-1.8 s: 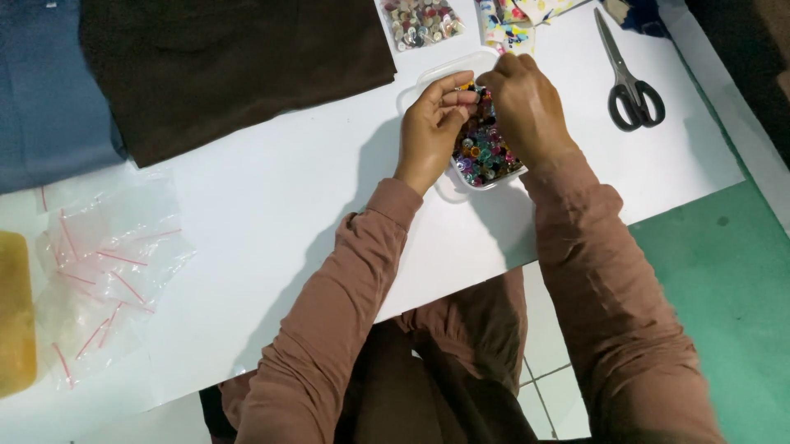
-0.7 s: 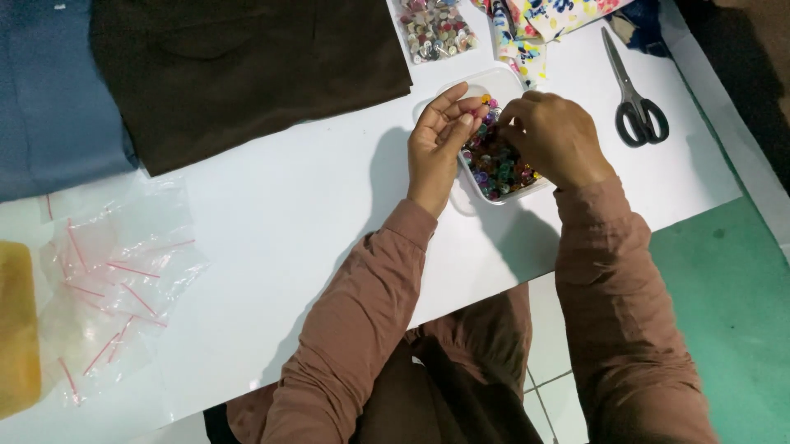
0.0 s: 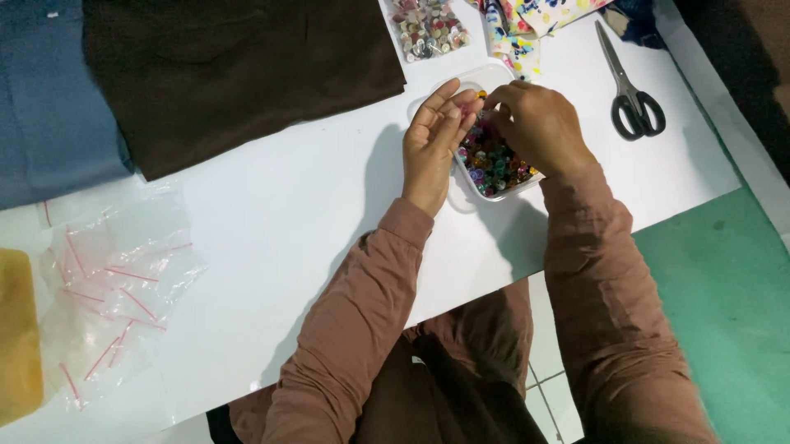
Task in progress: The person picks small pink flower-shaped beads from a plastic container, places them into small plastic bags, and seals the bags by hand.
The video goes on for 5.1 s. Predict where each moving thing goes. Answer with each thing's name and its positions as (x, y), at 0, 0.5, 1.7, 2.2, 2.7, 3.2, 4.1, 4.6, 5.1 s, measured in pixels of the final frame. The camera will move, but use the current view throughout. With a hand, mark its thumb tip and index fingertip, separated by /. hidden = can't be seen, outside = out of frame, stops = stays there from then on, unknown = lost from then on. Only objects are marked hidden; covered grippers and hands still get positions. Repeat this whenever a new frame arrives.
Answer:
bunch of small pink beads: (457, 115) (453, 131) hidden hidden (458, 130) (457, 131) (447, 125) stops
left hand: (457, 110)/(457, 84) (446, 102)/(454, 79) (451, 110)/(452, 79) (453, 109)/(455, 79) (460, 105)/(466, 78) (460, 104)/(467, 79) (444, 100)/(453, 75) stops
right hand: (495, 114)/(486, 105) (472, 104)/(464, 90) (498, 119)/(472, 112) (495, 103)/(490, 96) (528, 141)/(497, 126) (500, 106)/(496, 93) (470, 147)/(458, 130) (468, 155)/(457, 137) (464, 123)/(470, 127)

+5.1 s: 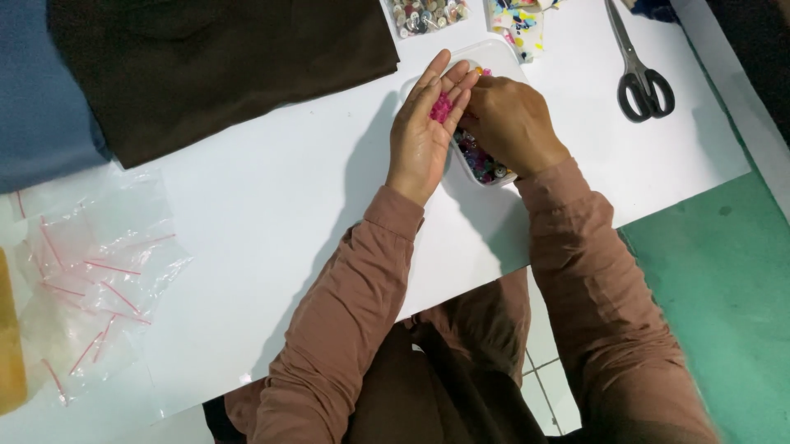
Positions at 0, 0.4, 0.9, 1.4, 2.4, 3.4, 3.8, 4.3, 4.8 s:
bunch of small pink beads: (441, 107) (443, 110) hidden hidden (277, 169) stops
left hand: (436, 81)/(447, 55) (436, 82)/(448, 55) (382, 107)/(385, 71) (280, 153)/(292, 109) (287, 178)/(267, 123) (495, 223)/(505, 175) (493, 221)/(502, 177) stops
right hand: (462, 107)/(468, 112) (488, 110)/(474, 99) (414, 112)/(408, 97) (291, 160)/(288, 150) (288, 167)/(272, 155) (473, 86)/(443, 76) (457, 84)/(440, 79) (473, 96)/(468, 85) (467, 74)/(461, 64)

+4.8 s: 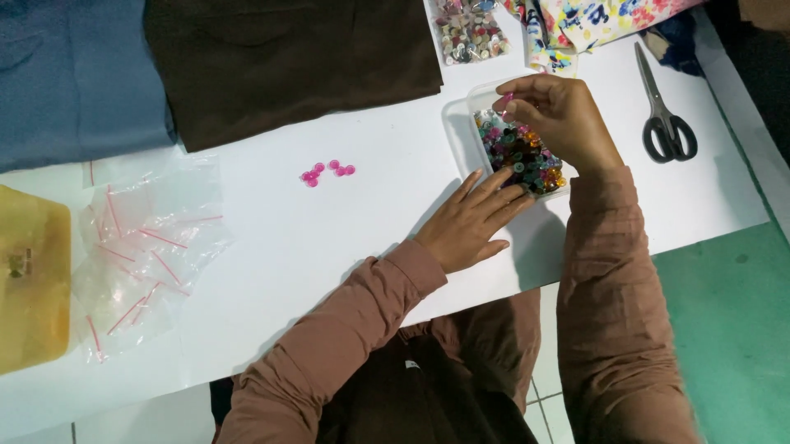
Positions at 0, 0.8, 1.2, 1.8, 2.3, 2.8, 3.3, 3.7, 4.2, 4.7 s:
left hand: (509, 242)/(531, 198) (333, 194)/(311, 137) (330, 192)/(315, 140) (315, 188)/(311, 156) (318, 187)/(315, 172) (315, 185)/(307, 172) (306, 177)/(305, 160) (304, 176)/(306, 158) (299, 174)/(306, 156) (289, 171)/(301, 153)
right hand: (505, 104)/(500, 95) (344, 157)/(331, 148) (347, 155)/(327, 147) (351, 168)/(343, 159) (334, 176)/(325, 166) (329, 178)/(318, 172) (355, 167)/(342, 158) (353, 162)/(343, 154) (338, 169)/(333, 164) (315, 167)/(307, 162)

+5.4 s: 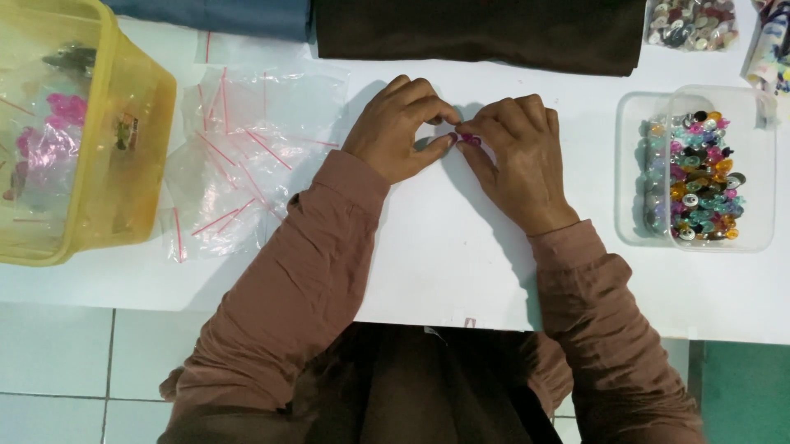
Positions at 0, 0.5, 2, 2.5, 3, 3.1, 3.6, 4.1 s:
bunch of small pink beads: (467, 138) (483, 133) (497, 134) (496, 136) (490, 135) (490, 135) (485, 134) (483, 133)
right hand: (462, 137)/(465, 128) (478, 144)/(485, 110) (500, 149)/(506, 106) (510, 159)/(515, 110) (511, 144)/(509, 121) (512, 142)/(511, 122) (502, 141)/(507, 122) (501, 130)/(507, 122)

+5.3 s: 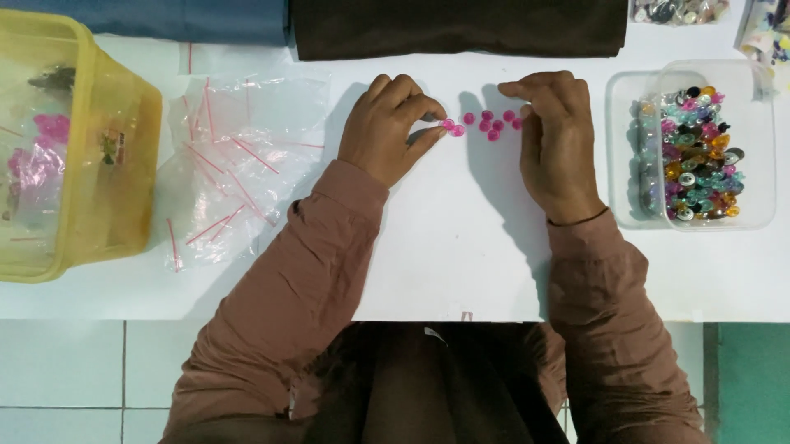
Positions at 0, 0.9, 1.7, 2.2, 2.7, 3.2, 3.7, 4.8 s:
small clear zip bag with red seal: hidden hidden (222, 127) (211, 123) (378, 131) (422, 103) (415, 104) (429, 126)
left hand: (443, 128)/(439, 118) (446, 141)/(446, 105) (297, 210)/(267, 168) (288, 210)/(260, 169) (352, 136)/(354, 124) (416, 93)/(420, 90) (418, 106)/(405, 105) (419, 115)/(413, 120)
right hand: (544, 114)/(504, 88) (506, 109)/(490, 98) (228, 135)/(198, 108) (211, 111)/(209, 110) (397, 127)/(388, 126) (437, 109)/(432, 115) (434, 122)/(446, 90) (430, 129)/(438, 127)

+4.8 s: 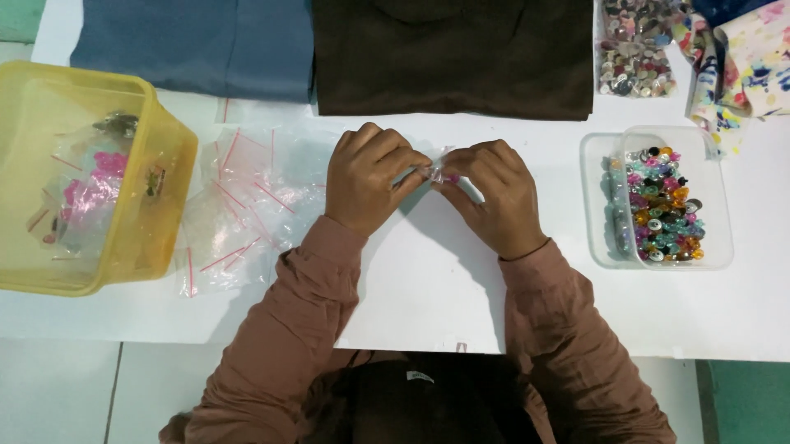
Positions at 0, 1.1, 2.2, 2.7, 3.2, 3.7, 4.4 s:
bunch of small pink beads: (475, 173) (475, 173) (475, 173) (478, 172) (481, 170) (475, 172) (450, 164)
small clear zip bag with red seal: (436, 173) (430, 170) (402, 142) (400, 143) (428, 159) stops
left hand: (427, 163)/(422, 167) (426, 178)/(432, 135) (427, 149)/(419, 127) (411, 129)/(420, 122) (450, 173)/(448, 139) (451, 178)/(449, 140) (453, 182)/(449, 144)
right hand: (437, 175)/(444, 173) (438, 177)/(431, 162) (468, 185)/(470, 141) (484, 179)/(472, 154) (493, 174)/(483, 149) (492, 172)/(484, 157) (450, 157)/(441, 138)

